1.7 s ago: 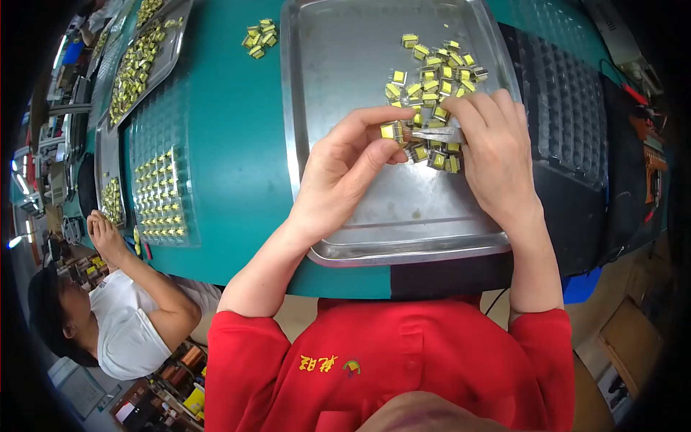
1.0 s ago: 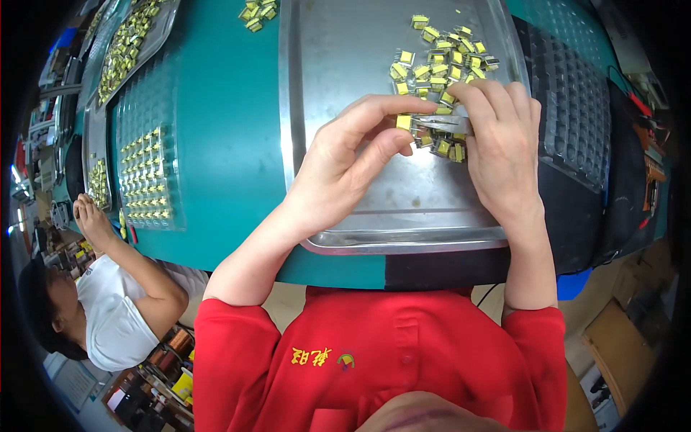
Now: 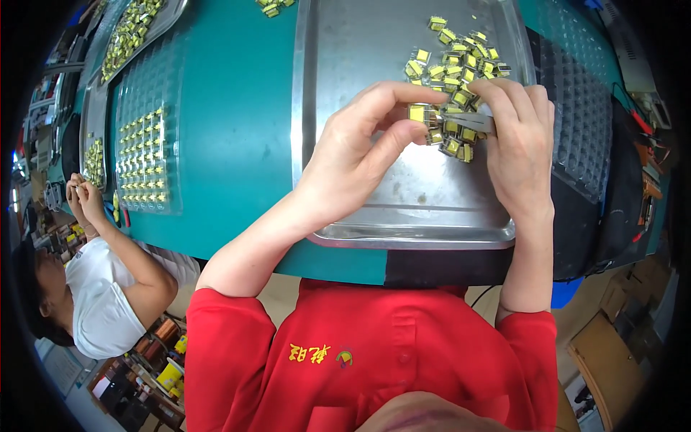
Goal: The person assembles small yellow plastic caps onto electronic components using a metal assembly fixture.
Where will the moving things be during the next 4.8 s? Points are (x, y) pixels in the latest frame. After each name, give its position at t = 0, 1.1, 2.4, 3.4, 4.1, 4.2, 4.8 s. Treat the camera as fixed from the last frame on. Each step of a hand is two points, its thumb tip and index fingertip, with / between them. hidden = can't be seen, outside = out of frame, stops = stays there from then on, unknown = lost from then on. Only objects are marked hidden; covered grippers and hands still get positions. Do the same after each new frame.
metal tweezers: (471, 121) (493, 118) (450, 127) (459, 125) (452, 126) (452, 126) (459, 124)
left hand: (415, 123)/(432, 98) (417, 133)/(425, 98) (412, 110)/(434, 109) stops
right hand: (501, 120)/(475, 84) (512, 110)/(498, 84) (485, 124)/(465, 91) (494, 122)/(470, 87) (490, 122)/(466, 87) (489, 121)/(465, 87) (494, 122)/(467, 87)

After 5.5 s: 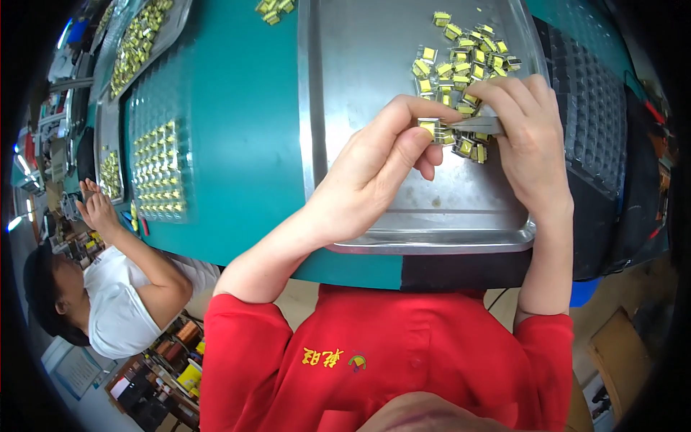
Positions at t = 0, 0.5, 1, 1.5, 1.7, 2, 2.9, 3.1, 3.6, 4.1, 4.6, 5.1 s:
metal tweezers: (479, 125) (499, 106) (509, 86) (506, 63) (499, 70) (494, 82) (490, 85) (491, 86) (487, 87) (489, 77) (486, 79) (466, 108)
small yellow transformer: (429, 129) (434, 109) (417, 73) (405, 61) (401, 57) (394, 51) (276, 44) (288, 35) hidden hidden hidden hidden
small yellow transformer: (442, 18) (442, 18) (442, 18) (442, 18) (442, 18) (442, 18) (442, 18) (442, 18) (442, 18) (442, 18) (429, 16) (427, 100)
left hand: (429, 127)/(451, 115) (432, 116)/(439, 85) (433, 84)/(441, 69) (419, 45)/(430, 34) (404, 53)/(415, 38) (389, 63)/(406, 36) (292, 48)/(279, 35) (294, 40)/(288, 28) (290, 24)/(272, 4) (356, 40)/(368, 11) (417, 24)/(422, 10) (404, 110)/(406, 73)
right hand: (501, 112)/(479, 86) (524, 110)/(502, 76) (523, 102)/(505, 69) (523, 82)/(506, 50) (516, 87)/(499, 59) (513, 98)/(498, 73) (512, 98)/(497, 77) (512, 98)/(497, 77) (515, 99)/(499, 80) (515, 92)/(500, 66) (516, 93)/(503, 71) (496, 109)/(487, 87)

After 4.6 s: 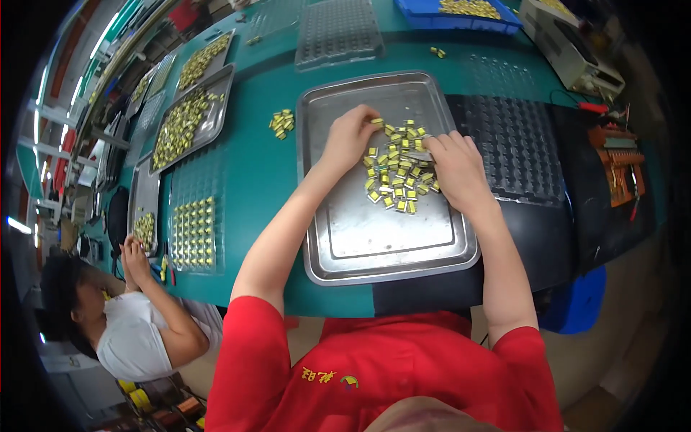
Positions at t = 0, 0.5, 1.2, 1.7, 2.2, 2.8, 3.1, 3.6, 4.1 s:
metal tweezers: (419, 156) (403, 178) (401, 190) (404, 190) (402, 193) (401, 195) (396, 196) (403, 191) (405, 184)
small yellow transformer: (377, 122) (364, 171) (368, 183) (365, 181) (364, 180) (361, 185) (359, 184) (359, 181) (359, 179)
left hand: (375, 128)/(377, 117) (359, 185)/(360, 164) (368, 196)/(375, 182) (370, 192)/(377, 178) (364, 186)/(379, 178) (362, 188)/(380, 183) (358, 186)/(378, 185) (359, 187)/(375, 179) (364, 186)/(372, 171)
right hand: (443, 158)/(429, 146) (424, 173)/(416, 161) (423, 186)/(415, 172) (427, 186)/(414, 170) (424, 185)/(413, 169) (422, 185)/(408, 169) (414, 186)/(402, 170) (423, 182)/(406, 165) (422, 177)/(412, 161)

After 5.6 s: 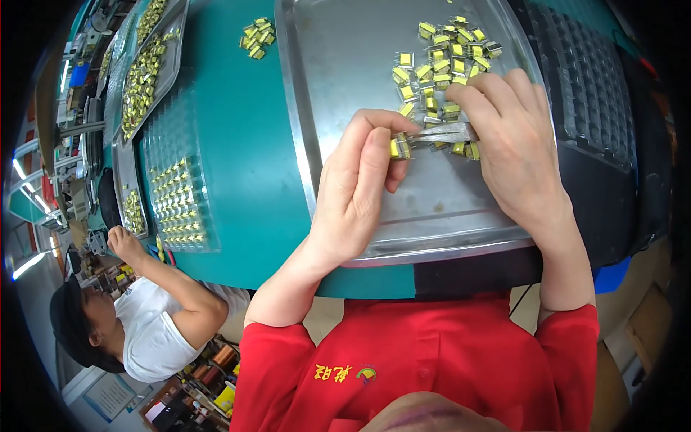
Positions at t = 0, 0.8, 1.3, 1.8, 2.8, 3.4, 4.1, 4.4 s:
metal tweezers: (446, 133) (446, 138) (450, 137) (447, 140) (462, 113) (464, 94) (441, 99) (452, 99)
small yellow transformer: (398, 147) (401, 147) (397, 141) (399, 142) (401, 122) (286, 72) (238, 61) (248, 45)
left hand: (374, 125)/(409, 127) (388, 129)/(415, 134) (382, 122)/(411, 128) (381, 124)/(412, 128) (377, 108)/(416, 96) (290, 76)/(282, 57) (244, 58)/(232, 52) (246, 49)/(233, 38)
right hand: (479, 117)/(456, 93) (477, 122)/(449, 98) (474, 119)/(454, 95) (481, 124)/(449, 94) (498, 108)/(464, 78) (496, 95)/(470, 72) (486, 90)/(462, 75) (490, 94)/(465, 78)

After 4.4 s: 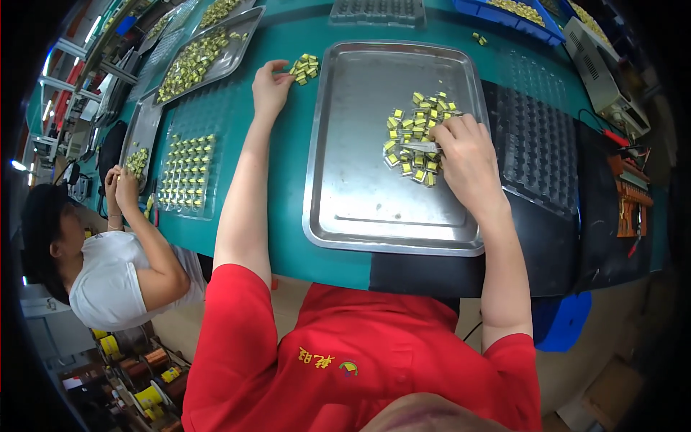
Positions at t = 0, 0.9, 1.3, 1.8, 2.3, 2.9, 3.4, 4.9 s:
metal tweezers: (424, 147) (412, 129) (407, 122) (402, 118) (400, 163) (418, 167) (418, 164) (411, 168)
small yellow transformer: (397, 113) (381, 92) (375, 83) (354, 119) (373, 150) (379, 142) (380, 143) (380, 148)
left hand: (290, 75)/(285, 62) (381, 109)/(394, 102) (356, 74)/(361, 68) (336, 107)/(346, 100) (364, 159)/(368, 143) (382, 159)/(389, 134) (384, 159)/(392, 137) (383, 166)/(392, 143)
right hand: (452, 147)/(436, 134) (441, 136)/(443, 131) (432, 133)/(430, 131) (423, 130)/(426, 128) (427, 166)/(422, 151) (445, 167)/(432, 146) (443, 165)/(434, 148) (437, 169)/(426, 151)

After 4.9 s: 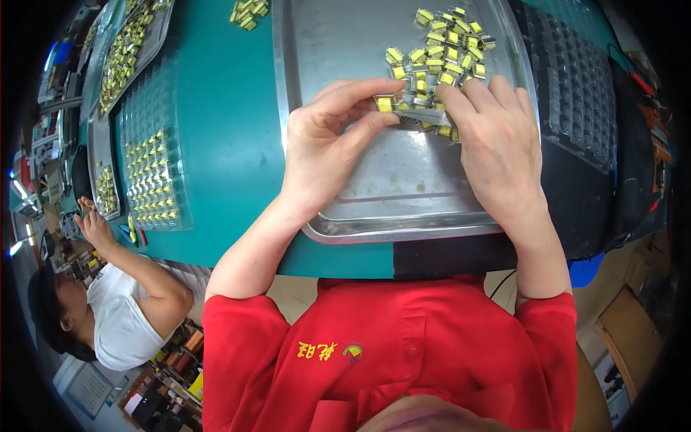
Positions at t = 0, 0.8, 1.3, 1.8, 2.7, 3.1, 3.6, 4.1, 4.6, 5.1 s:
metal tweezers: (428, 116) (440, 108) (440, 108) (439, 109) (458, 101) (460, 104) (462, 107) (451, 102) (445, 106) (447, 106)
left hand: (389, 120)/(398, 85) (398, 121)/(403, 88) (398, 122)/(403, 90) (398, 121)/(407, 93) (405, 131)/(405, 95) (400, 121)/(387, 75) (360, 83)/(393, 70) (356, 79)/(391, 77) (385, 99)/(404, 78) (398, 115)/(401, 81)
right hand: (465, 116)/(448, 91) (478, 108)/(453, 81) (476, 109)/(454, 84) (472, 108)/(454, 83) (494, 97)/(466, 71) (520, 69)/(509, 19) (492, 100)/(455, 63) (477, 96)/(458, 72) (485, 106)/(453, 72) (480, 105)/(453, 76)

